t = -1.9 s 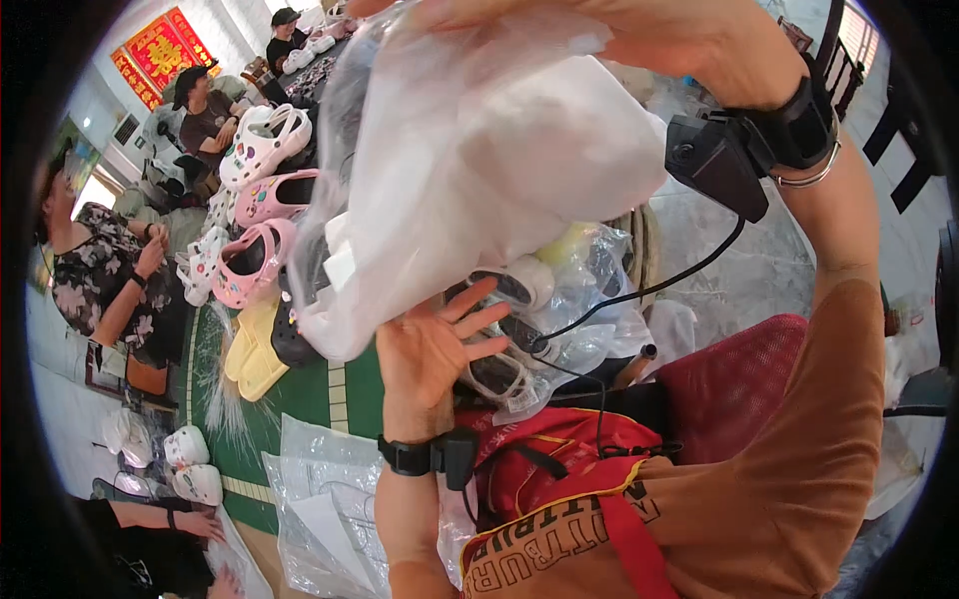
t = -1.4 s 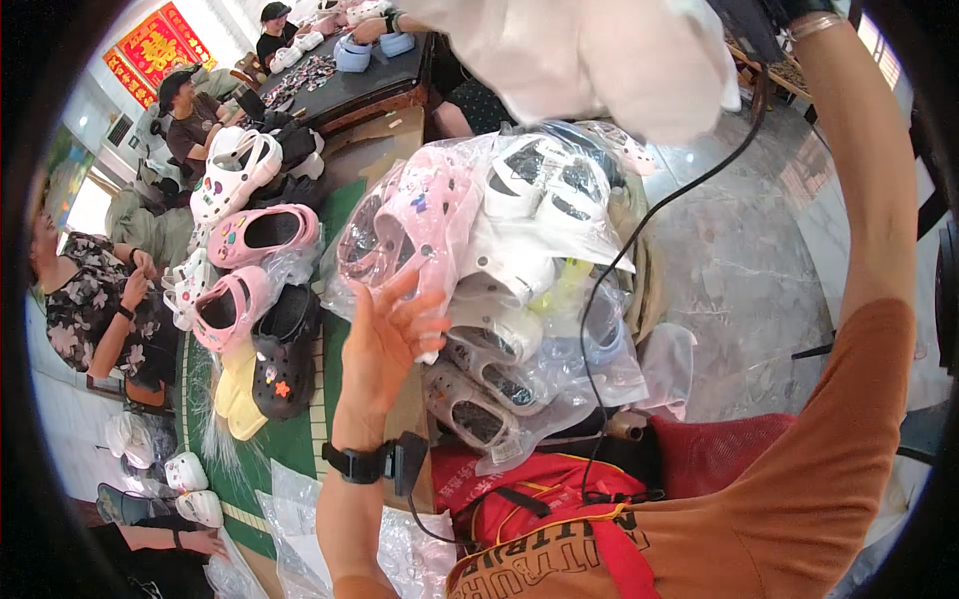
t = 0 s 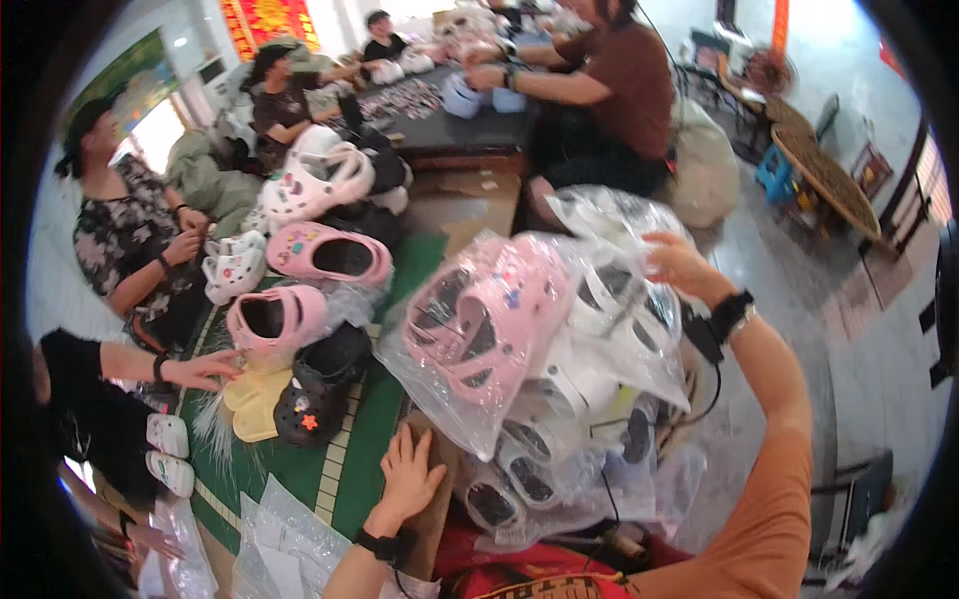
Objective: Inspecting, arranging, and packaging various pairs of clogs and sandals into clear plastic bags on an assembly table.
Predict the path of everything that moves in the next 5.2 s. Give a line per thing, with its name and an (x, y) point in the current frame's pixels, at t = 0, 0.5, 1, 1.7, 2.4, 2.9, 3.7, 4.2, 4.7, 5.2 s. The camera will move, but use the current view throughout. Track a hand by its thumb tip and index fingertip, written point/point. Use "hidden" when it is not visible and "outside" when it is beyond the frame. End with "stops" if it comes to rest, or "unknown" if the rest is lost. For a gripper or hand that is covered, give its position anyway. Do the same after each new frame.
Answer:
pair of white clogs with pink flower charm: (234, 265) (234, 265) (234, 265) (234, 265) (234, 265) (234, 265) (234, 265) (234, 265) (234, 265) (268, 423)
left hand: (443, 470)/(426, 433) (456, 480)/(447, 444) (426, 516)/(422, 482) (381, 578)/(374, 545) (369, 575)/(359, 551) (379, 598)/(353, 571) outside/(355, 586) (322, 568)/(300, 543) (334, 544)/(304, 517) (337, 543)/(311, 519)
right hand: (653, 251)/(645, 238) (642, 269)/(636, 257) (633, 251)/(630, 248) (345, 439)/(359, 420) (271, 498)/(286, 480) (306, 505)/(316, 493) (235, 589)/(240, 573) (224, 457)/(225, 437) (195, 444)/(190, 432) (203, 454)/(207, 433)

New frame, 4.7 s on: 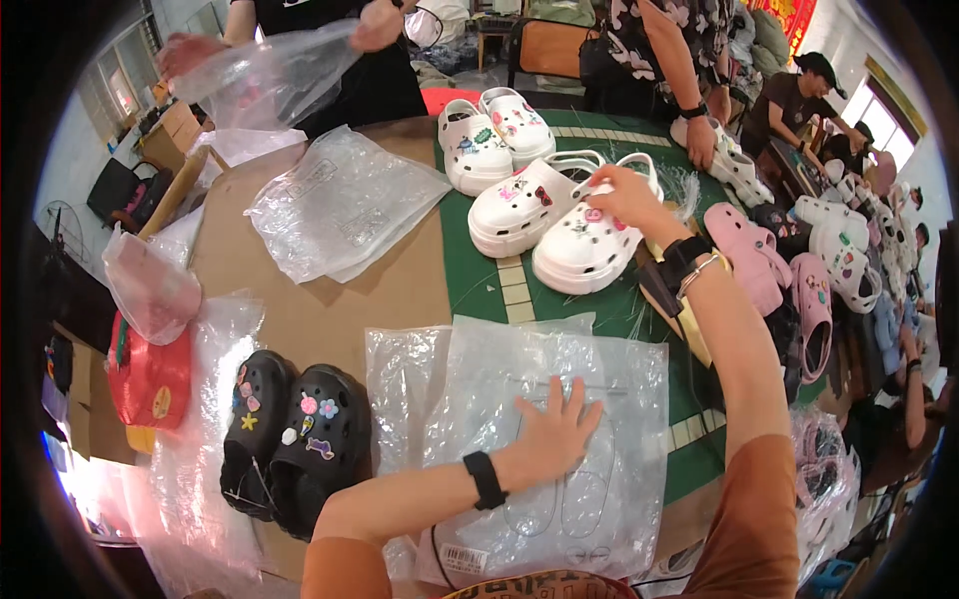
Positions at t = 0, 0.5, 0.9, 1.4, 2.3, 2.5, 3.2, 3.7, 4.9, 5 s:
pair of white clogs with pink flower charm: (560, 225) (552, 229) (573, 236) (557, 226) (562, 479) (567, 452) (566, 451) (583, 502) (585, 525) (568, 570)
crumpled clear plastic bag: hidden hidden hidden hidden hidden hidden (622, 537) (770, 526) (659, 558) (663, 554)
left hand: (580, 452)/(597, 405) (584, 454)/(597, 413) (589, 453)/(606, 418) (532, 394)/(519, 342) (493, 447)/(483, 407) (485, 440)/(472, 400) (483, 441)/(472, 401) (520, 464)/(512, 422) (573, 484)/(597, 472) (544, 528)/(575, 520)
right hand: (591, 204)/(594, 186) (562, 208)/(574, 198) (594, 224)/(586, 218) (590, 207)/(600, 181) (612, 528)/(603, 519) (639, 506)/(633, 492) (688, 538)/(661, 522) (878, 467)/(882, 433) (625, 526)/(620, 495) (632, 522)/(625, 492)

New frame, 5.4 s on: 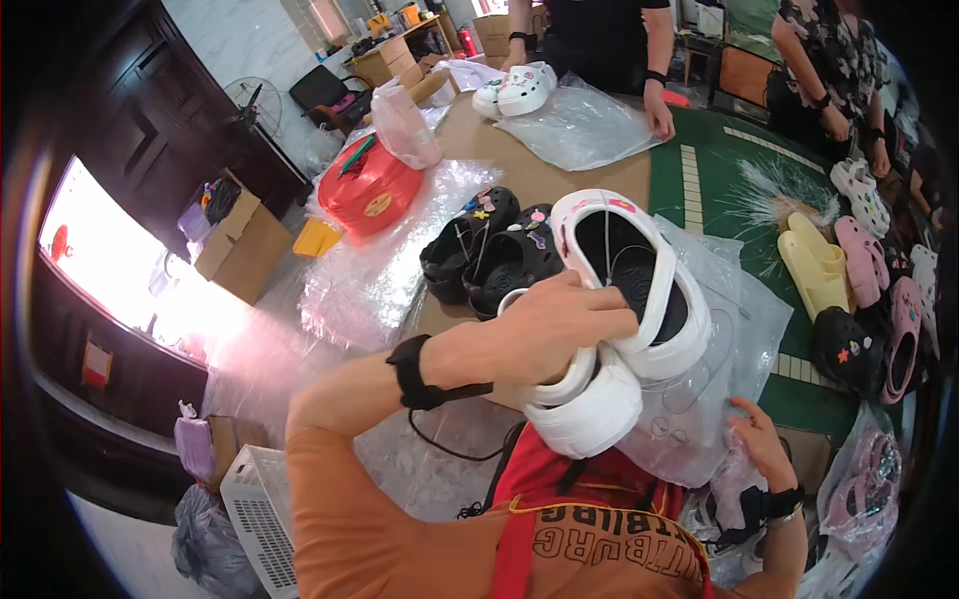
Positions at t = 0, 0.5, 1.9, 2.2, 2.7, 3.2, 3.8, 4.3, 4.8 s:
pair of white clogs with pink flower charm: (607, 322) (530, 153) (495, 179) stops
crumpled clear plastic bag: (737, 482) (732, 485) (815, 349) (831, 323) (788, 294) (732, 318) (691, 333) (722, 302) (724, 306)
left hand: (587, 343)/(614, 335) (521, 165)/(539, 169) (747, 381)/(793, 285) (791, 341)/(798, 318) (719, 241)/(724, 258) (690, 248)/(697, 266) (625, 327)/(654, 307) (604, 299)/(600, 290) (707, 383)/(742, 342)
right hand: (732, 424)/(731, 404) (735, 426)/(728, 418) (900, 306)/(886, 290) (873, 338)/(854, 309) (869, 362)/(867, 355) (805, 345)/(807, 326) (720, 357)/(738, 349) (835, 349)/(832, 337) (819, 313)/(811, 303)

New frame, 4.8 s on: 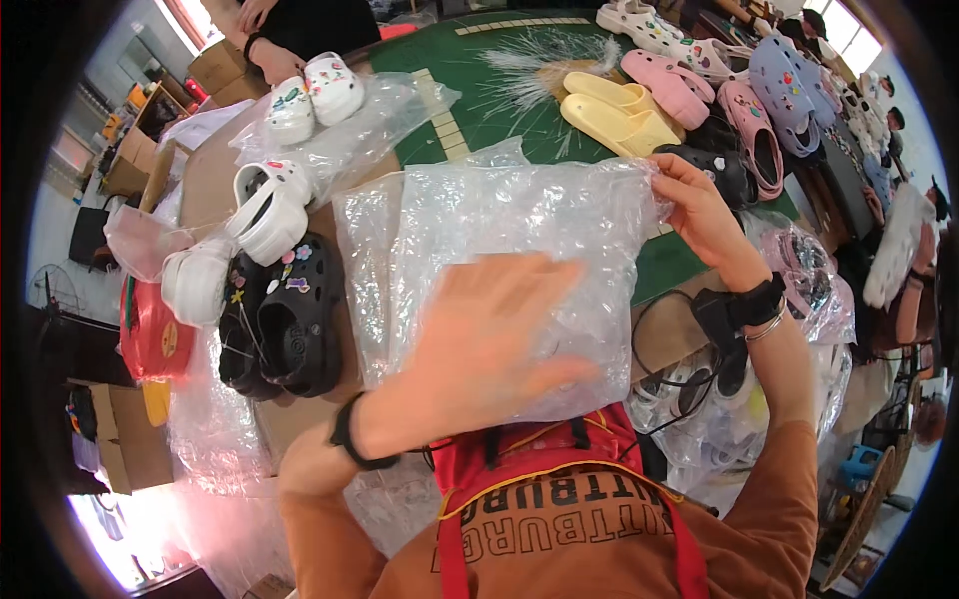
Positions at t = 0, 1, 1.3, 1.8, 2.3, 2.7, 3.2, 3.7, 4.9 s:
crumpled clear plastic bag: (532, 225) (522, 287) (531, 316) (525, 325) (650, 190) (579, 261) (526, 260) (520, 286) (540, 296)
left hand: (558, 344)/(573, 280) (318, 128)/(317, 127) (505, 133)/(494, 64) (431, 142)/(435, 135) outside (444, 180)/(452, 159) (406, 181)/(421, 178) (578, 183)/(571, 169) (514, 138)/(504, 139)
right hand: (655, 173)/(638, 165) (750, 183)/(707, 146) (676, 178)/(654, 207) (656, 343)/(636, 311) (812, 235)/(813, 229) (608, 446)/(599, 424) (630, 325)/(624, 289) (620, 308)/(610, 286) (616, 338)/(598, 356)

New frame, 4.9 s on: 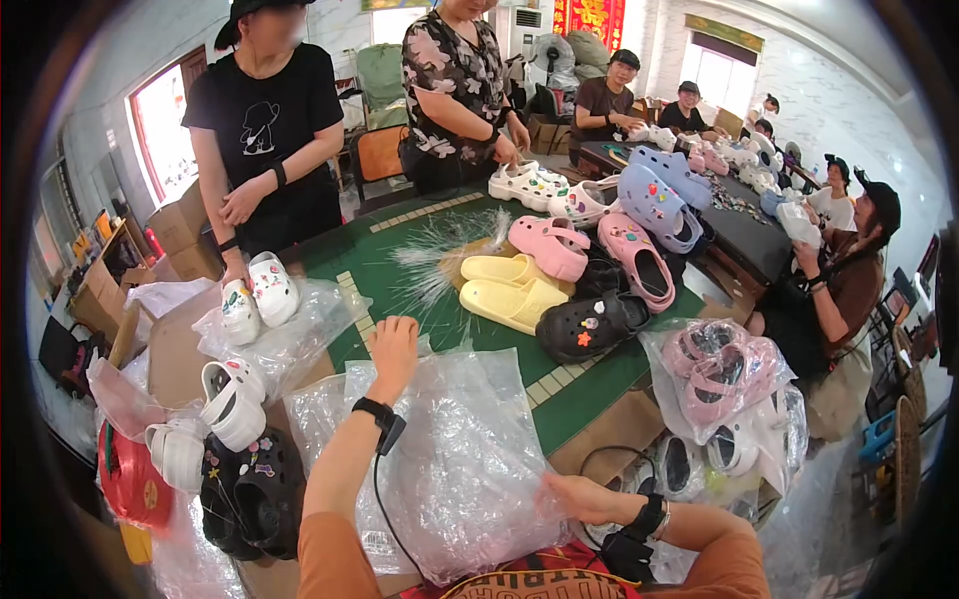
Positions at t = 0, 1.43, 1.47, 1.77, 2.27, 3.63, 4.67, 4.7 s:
pair of white clogs with pink flower charm: (208, 425) (208, 425) (208, 425) (208, 425) (208, 425) (208, 425) (221, 396) (221, 398)
crumpled clear plastic bag: (472, 457) (448, 446) (449, 446) (432, 453) stops
left hand: (424, 330)/(417, 331) (452, 468)/(448, 426) (464, 492)/(462, 445) (467, 549)/(465, 502) (443, 525)/(440, 505) (369, 487)/(365, 483) (193, 391)/(192, 371) (194, 388)/(193, 369)
right hand: (544, 476)/(533, 494) (516, 505)/(501, 460) (512, 499)/(497, 454) (532, 462)/(513, 419) (549, 521)/(508, 512) (545, 477)/(522, 441) (545, 459)/(515, 456) (544, 460)/(514, 457)

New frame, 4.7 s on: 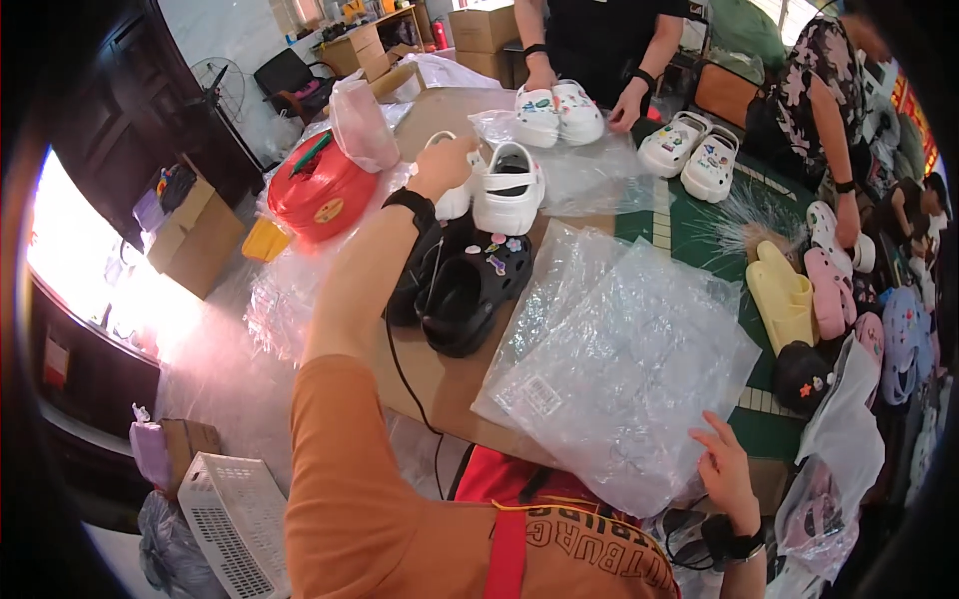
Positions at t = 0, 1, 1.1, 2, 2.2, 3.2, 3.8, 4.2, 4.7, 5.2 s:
pair of white clogs with pink flower charm: (479, 183) (486, 177) (481, 179) (599, 445) (582, 409) (663, 356) (644, 344) (649, 341) (664, 343) (676, 340)
crumpled clear plastic bag: (638, 377) (638, 377) (638, 377) (685, 339) (680, 357) (693, 358) (628, 377) (624, 394) (636, 376) (636, 383)
left hand: (463, 157)/(472, 142) (476, 161)/(463, 157) (468, 167)/(459, 160) (555, 413)/(582, 391) (576, 396)/(575, 378) (628, 369)/(627, 344) (627, 347)/(618, 332) (647, 333)/(639, 319) (618, 382)/(635, 355) (511, 352)/(524, 308)
right hand: (710, 457)/(697, 434) (687, 469)/(674, 431) (683, 468)/(669, 429) (698, 450)/(723, 375) (695, 466)/(710, 386) (608, 502)/(583, 447) (630, 502)/(637, 456) (638, 525)/(642, 468) (645, 510)/(641, 481) (653, 488)/(650, 467)

